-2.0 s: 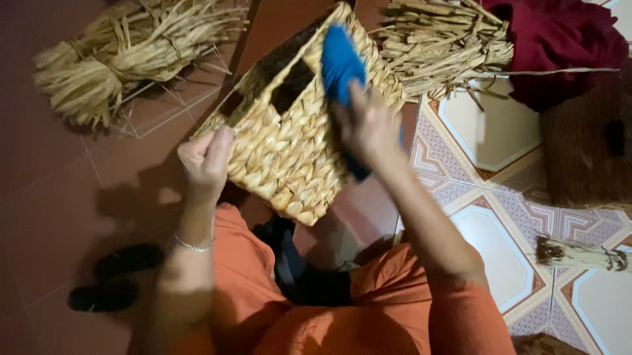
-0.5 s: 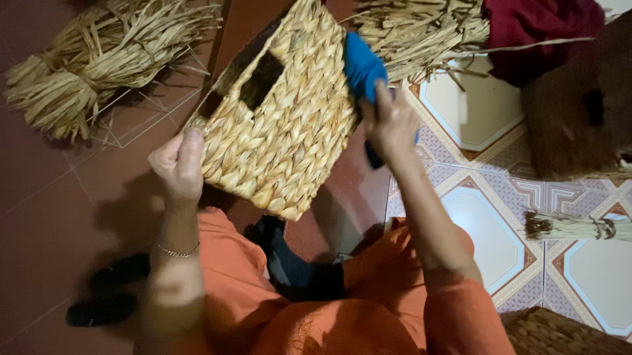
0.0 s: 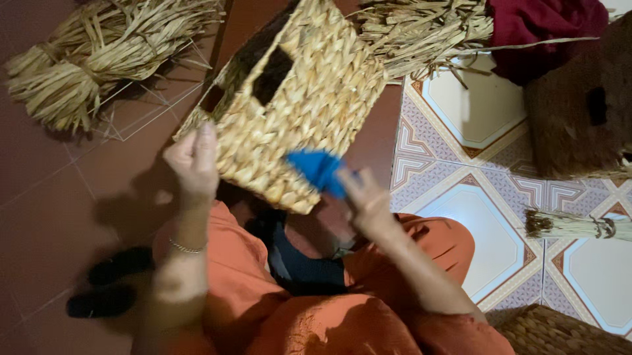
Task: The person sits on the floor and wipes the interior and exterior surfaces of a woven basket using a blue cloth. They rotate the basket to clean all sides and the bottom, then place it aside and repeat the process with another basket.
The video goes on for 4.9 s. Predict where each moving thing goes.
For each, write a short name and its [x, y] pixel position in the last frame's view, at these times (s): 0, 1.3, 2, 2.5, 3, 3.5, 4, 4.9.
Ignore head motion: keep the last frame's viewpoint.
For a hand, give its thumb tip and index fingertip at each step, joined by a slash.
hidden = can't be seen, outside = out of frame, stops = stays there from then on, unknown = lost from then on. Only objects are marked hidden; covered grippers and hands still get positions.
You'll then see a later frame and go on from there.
light woven rectangular basket: [283, 104] [289, 107] [303, 109] [299, 109] [297, 111] [297, 110] [303, 119] [317, 123]
blue cloth: [318, 171] [429, 185] [407, 194] [406, 194] [405, 194] [407, 193] [411, 185] [312, 193]
left hand: [208, 128]/[208, 157] [382, 214]/[379, 184] [391, 175]/[392, 170] [387, 174]/[388, 170] [387, 174]/[386, 168] [392, 174]/[391, 166] [200, 126]/[154, 103] [232, 172]/[221, 153]
right hand: [347, 193]/[337, 172] [432, 184]/[433, 174] [395, 203]/[409, 181] [395, 204]/[406, 181] [394, 205]/[405, 183] [392, 202]/[408, 179] [392, 198]/[410, 176] [315, 218]/[319, 194]

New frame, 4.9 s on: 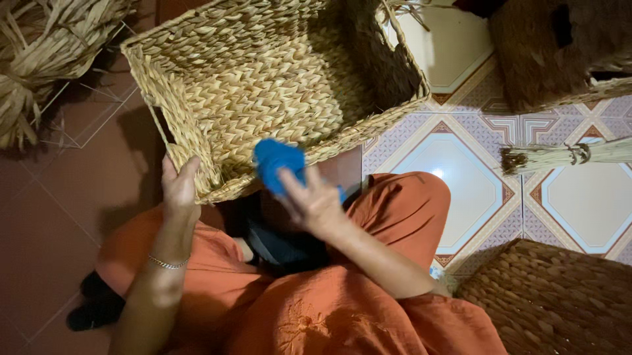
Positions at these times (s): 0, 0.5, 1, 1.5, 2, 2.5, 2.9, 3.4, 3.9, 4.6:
blue cloth: [279, 166] [417, 97] stops
left hand: [196, 159]/[180, 141] [226, 157]/[210, 143] [282, 169]/[282, 161] [284, 171]/[286, 169] [285, 163]/[282, 163] [280, 163]/[277, 167] [305, 168]/[301, 151] [311, 156]/[310, 158] stops
right hand: [289, 191]/[286, 166] [422, 110]/[437, 91] [418, 113]/[433, 93] stops

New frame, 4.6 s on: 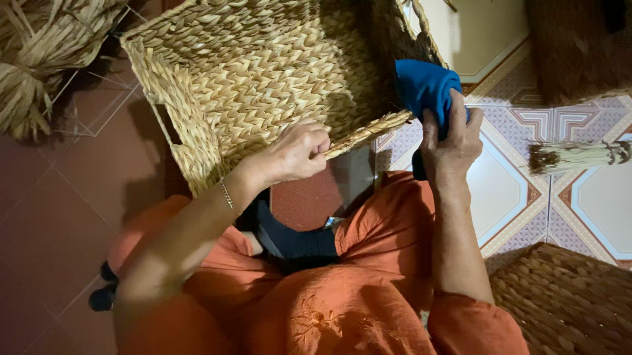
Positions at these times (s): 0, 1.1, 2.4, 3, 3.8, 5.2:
light woven rectangular basket: [278, 84] [276, 76] [285, 78] [317, 76] [318, 69] [312, 76]
blue cloth: [429, 94] [337, 134] [391, 105] [355, 124] [300, 163] [376, 103]
left hand: [316, 153]/[314, 155] [315, 144]/[314, 144] [199, 157]/[170, 146] [239, 163]/[246, 143] [236, 164]/[251, 148] [226, 154]/[228, 139]
right hand: [431, 113]/[454, 90] [340, 167]/[345, 139] [388, 125]/[405, 103] [355, 149]/[360, 123] [309, 189]/[303, 163] [389, 118]/[399, 95]

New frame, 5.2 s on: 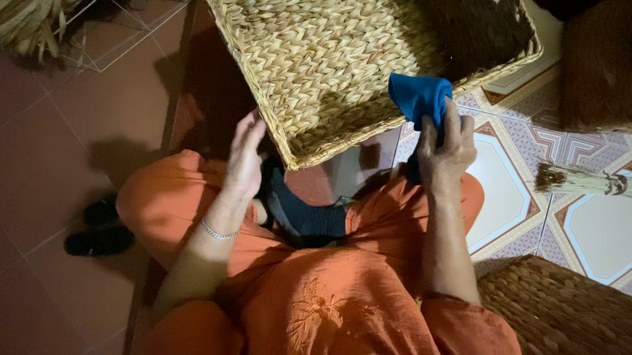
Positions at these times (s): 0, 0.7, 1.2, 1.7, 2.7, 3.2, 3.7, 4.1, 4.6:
light woven rectangular basket: [365, 61] [377, 56] [362, 66] [427, 54] [463, 59] [458, 71] [450, 76] [459, 73] [464, 73]
blue cloth: [422, 102] [395, 177] [378, 181] [530, 64] [452, 136] [389, 140] [523, 151] [382, 139] [552, 155]
left hand: [259, 123]/[259, 109] outside [230, 62]/[217, 33] [330, 116]/[316, 87] [374, 142]/[375, 97] [357, 145]/[367, 100] [365, 146]/[364, 101] [361, 141]/[370, 100] [415, 174]/[435, 160]
right hand: [430, 119]/[449, 98] [412, 179]/[410, 168] [398, 168]/[398, 158] [523, 78]/[524, 73] [447, 164]/[467, 140] [369, 162]/[388, 143] [518, 170]/[545, 157] [358, 165]/[383, 142] [550, 170]/[568, 159]

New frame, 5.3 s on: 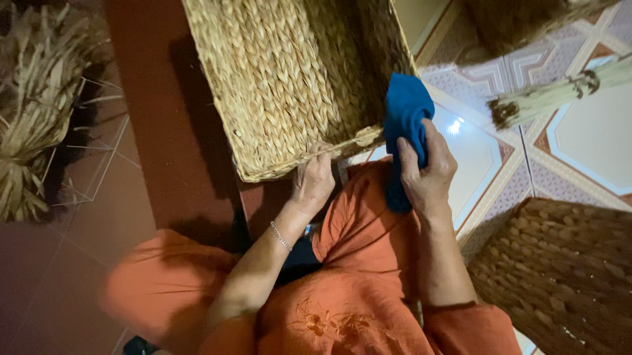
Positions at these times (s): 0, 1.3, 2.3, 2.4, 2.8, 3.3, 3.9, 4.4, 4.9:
light woven rectangular basket: [298, 79] [297, 83] [270, 75] [279, 66] [286, 50] [288, 55] [284, 49] [281, 38] [281, 40]
blue cloth: [407, 120] [247, 189] [185, 191] [209, 194] [199, 122] [188, 77] [183, 64] outside [181, 68]
left hand: [321, 161]/[330, 148] [249, 205]/[219, 162] [215, 214]/[173, 175] [208, 202]/[191, 169] [219, 139]/[199, 118] [212, 103]/[197, 77] [207, 79]/[175, 58] outside [203, 84]/[183, 55]
right hand: [404, 142]/[423, 121] [246, 214]/[242, 190] [213, 224]/[196, 191] [232, 204]/[222, 184] [252, 177]/[253, 168] [251, 176]/[257, 172] [252, 175]/[257, 171] [252, 174]/[260, 164] [248, 170]/[253, 166]

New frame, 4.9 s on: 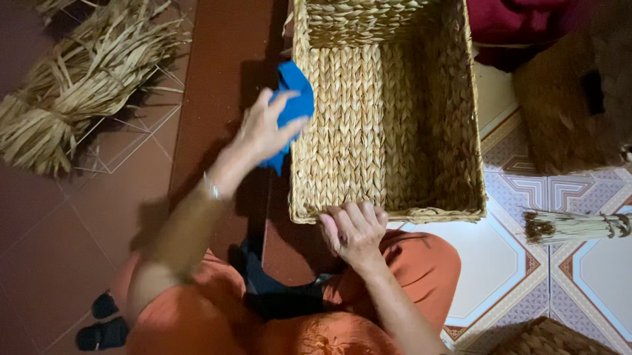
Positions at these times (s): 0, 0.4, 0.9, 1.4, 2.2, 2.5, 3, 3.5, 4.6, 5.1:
light woven rectangular basket: [385, 106] [382, 113] [383, 132] [389, 138] [388, 142] [388, 142] [393, 122] [396, 115] [350, 104] [347, 100]
blue cloth: [291, 104] [289, 208] [278, 174] [286, 194] [280, 237] [381, 243] [379, 226] [458, 216] [419, 208] [421, 201]
left hand: [306, 122]/[297, 93] [298, 232]/[292, 203] [286, 173]/[277, 155] [285, 173]/[287, 162] [278, 249]/[276, 214] [352, 253]/[354, 218] [345, 219]/[345, 216] [366, 221]/[356, 220] [386, 225]/[379, 191] [412, 208]/[397, 171]
right hand: [323, 213]/[330, 211] [318, 219]/[325, 218] [317, 223]/[325, 224] [322, 221]/[327, 224] [302, 275]/[324, 232] [390, 269]/[411, 233] [371, 254]/[378, 227] [451, 237]/[469, 213] [422, 203]/[438, 192] [430, 201]/[438, 185]

